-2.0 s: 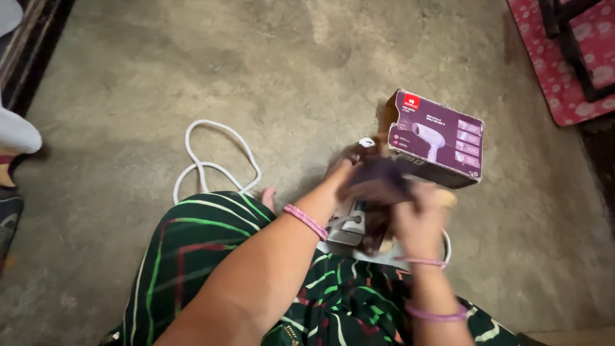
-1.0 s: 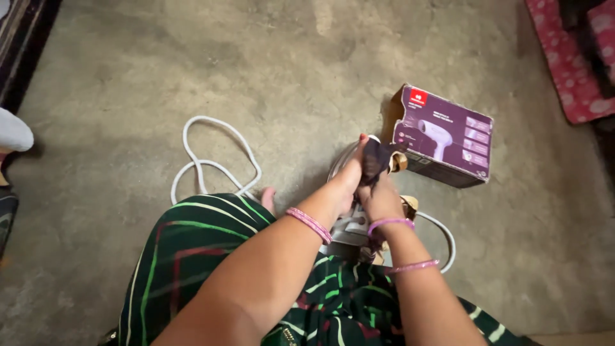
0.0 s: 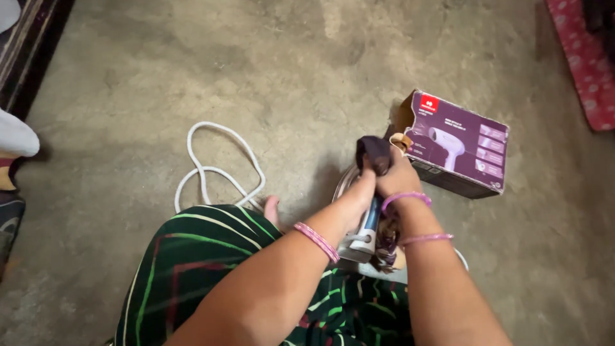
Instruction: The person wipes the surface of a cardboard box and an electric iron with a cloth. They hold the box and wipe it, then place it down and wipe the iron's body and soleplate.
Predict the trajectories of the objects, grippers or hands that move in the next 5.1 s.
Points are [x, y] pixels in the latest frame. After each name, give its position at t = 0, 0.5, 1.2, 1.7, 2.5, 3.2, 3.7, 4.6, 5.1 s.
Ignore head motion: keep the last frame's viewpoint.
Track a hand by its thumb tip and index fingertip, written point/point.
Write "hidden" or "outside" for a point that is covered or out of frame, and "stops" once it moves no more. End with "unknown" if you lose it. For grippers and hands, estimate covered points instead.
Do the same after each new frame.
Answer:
dark purple and yellow patterned cloth: [380, 161] [409, 172] [418, 238] [418, 227] [418, 234] [405, 246] [388, 213] [374, 213] [385, 216]
white and blue electric iron: [361, 211] [369, 207] [376, 219] [377, 218] [373, 213] [373, 214] [356, 240] [371, 213] [368, 221]
purple hair dryer cardboard box: [454, 143] [460, 148] [472, 163] stops
left hand: [373, 156]/[399, 180] [381, 157]/[393, 174] [382, 236]/[368, 207] [379, 242]/[366, 218] [352, 222]/[344, 206] [352, 222]/[344, 209] [396, 194]/[394, 164] [379, 199]/[359, 197] [387, 185]/[381, 191]
right hand: [370, 166]/[385, 147] [399, 180]/[401, 173] [385, 240]/[390, 235] [385, 218]/[399, 199] [382, 220]/[384, 204] [391, 242]/[392, 231] [408, 205]/[407, 183] [389, 204]/[391, 195] [363, 224]/[385, 195]

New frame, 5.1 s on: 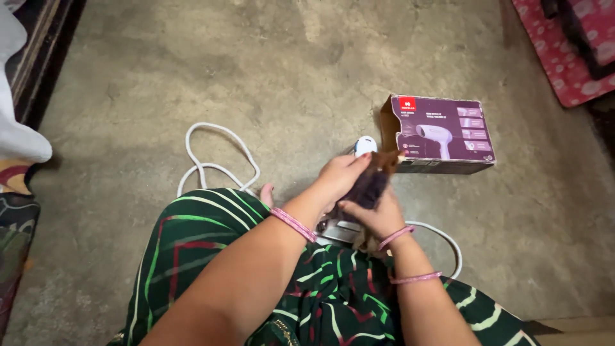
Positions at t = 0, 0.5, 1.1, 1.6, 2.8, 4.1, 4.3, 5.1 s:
dark purple and yellow patterned cloth: [369, 190] [373, 189] [386, 196] [402, 221] [399, 227] [398, 227] [398, 230] [400, 224]
left hand: [367, 161]/[364, 169] [366, 194]/[349, 180] [372, 195]/[353, 171] [355, 178]/[361, 172] [337, 189]/[343, 173] [341, 179]/[348, 174] [341, 191]/[343, 187] [338, 175]/[345, 172]
right hand: [349, 199]/[368, 172] [374, 211]/[376, 191] [381, 200]/[398, 171] [374, 211]/[379, 179] [366, 198]/[366, 188] [369, 196]/[370, 187] [366, 207]/[366, 200] [366, 193]/[368, 179]

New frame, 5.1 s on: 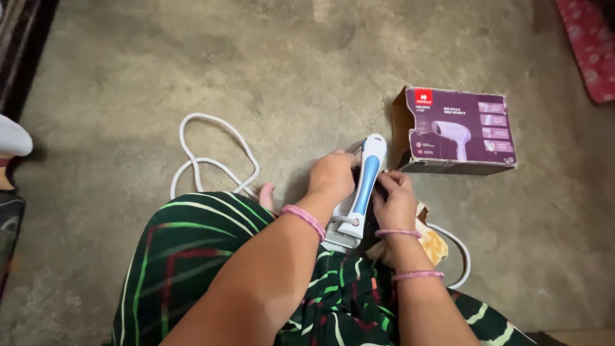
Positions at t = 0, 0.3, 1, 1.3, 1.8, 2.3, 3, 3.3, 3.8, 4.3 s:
dark purple and yellow patterned cloth: [408, 226] [407, 228] [402, 195] [369, 168] [382, 196] [381, 203] [375, 209] [381, 209] [380, 229] [386, 201]
white and blue electric iron: [360, 190] [358, 191] [358, 187] [348, 196] [355, 191] [356, 187] [354, 194] [355, 191] [358, 189] [353, 191]
left hand: [343, 172]/[351, 169] [346, 171]/[351, 170] [364, 176]/[356, 163] [367, 178]/[362, 160] [369, 192]/[357, 176] [369, 194]/[350, 171] [368, 213]/[348, 192] [370, 209]/[348, 187] [367, 217]/[366, 157] [368, 195]/[372, 182]
right hand: [373, 192]/[375, 176] [373, 191]/[378, 181] [412, 183]/[414, 173] [370, 180]/[368, 156] [375, 187]/[377, 170] [372, 213]/[375, 200] [382, 199]/[376, 168] [373, 210]/[373, 185] [384, 214]/[380, 204] [379, 184]/[394, 159]

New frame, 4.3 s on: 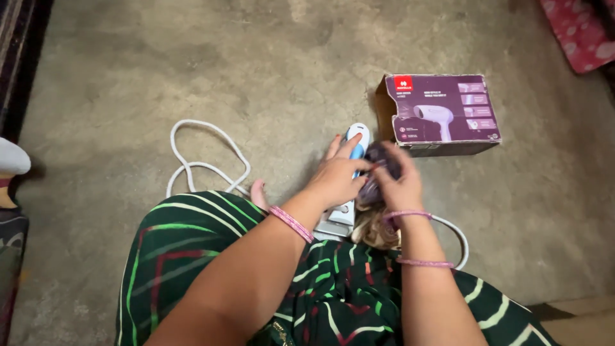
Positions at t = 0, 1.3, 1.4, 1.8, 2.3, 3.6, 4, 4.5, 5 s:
dark purple and yellow patterned cloth: [379, 187] [372, 206] [373, 208] [372, 208] [377, 218] [374, 222] [383, 198] [378, 204] [374, 211]
left hand: [361, 183]/[364, 170] [364, 184]/[336, 142] [364, 189]/[336, 145] [365, 188]/[337, 147] [369, 189]/[342, 156] [369, 207]/[344, 167] [367, 204]/[343, 174] stops
right hand: [370, 171]/[383, 146] [372, 192]/[367, 167] [370, 186]/[368, 159] [368, 186]/[370, 154] [371, 227]/[365, 195] [367, 216]/[366, 202] [364, 189]/[366, 163] [369, 191]/[373, 165] [365, 227]/[363, 197]

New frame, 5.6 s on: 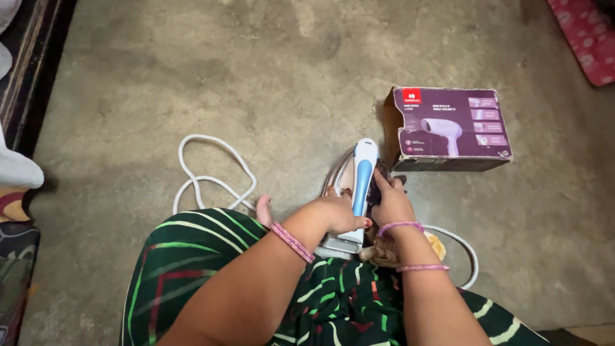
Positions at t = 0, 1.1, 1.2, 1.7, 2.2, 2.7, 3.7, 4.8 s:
dark purple and yellow patterned cloth: [384, 216] [389, 217] [390, 213] [391, 218] [350, 141] [320, 164] [299, 191] [328, 154]
white and blue electric iron: [354, 196] [354, 199] [354, 198] [355, 202] [345, 226] [361, 198] stops
left hand: [370, 225]/[344, 190] [369, 225]/[344, 191] [370, 225]/[345, 191] [368, 219]/[345, 183] [346, 152]/[340, 132] [352, 184]/[348, 169] [332, 233]/[329, 221] [342, 186]/[346, 160]
right hand: [381, 209]/[375, 170] [385, 214]/[370, 175] [378, 218]/[372, 175] [391, 246]/[395, 195] [366, 202]/[397, 152] [347, 215]/[378, 178] [351, 216]/[377, 175] [354, 219]/[378, 178]

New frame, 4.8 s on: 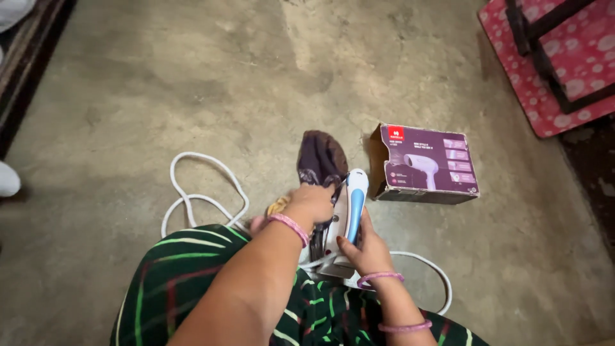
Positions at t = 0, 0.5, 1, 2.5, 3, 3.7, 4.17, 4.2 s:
dark purple and yellow patterned cloth: [317, 178] [301, 211] [393, 201] [372, 242] [371, 251] [382, 212] [376, 181] [376, 182]
white and blue electric iron: [348, 219] [348, 223] [338, 219] [346, 212] [345, 214] [342, 214] [339, 209] [340, 209]
purple hair dryer cardboard box: [425, 163] [425, 163] [425, 163] [425, 163] [425, 163] [425, 163] [420, 147] [421, 147]
left hand: [328, 208]/[332, 184] [328, 224]/[325, 215] [333, 192]/[331, 189] [355, 236]/[344, 220] [355, 240]/[342, 215] [355, 239]/[334, 189] stops
right hand: [339, 240]/[362, 204] [338, 237]/[362, 206] [391, 228]/[420, 188] [363, 266]/[366, 239] [337, 268]/[365, 245] [357, 228]/[360, 198] [355, 196]/[354, 179] [355, 199]/[355, 180]

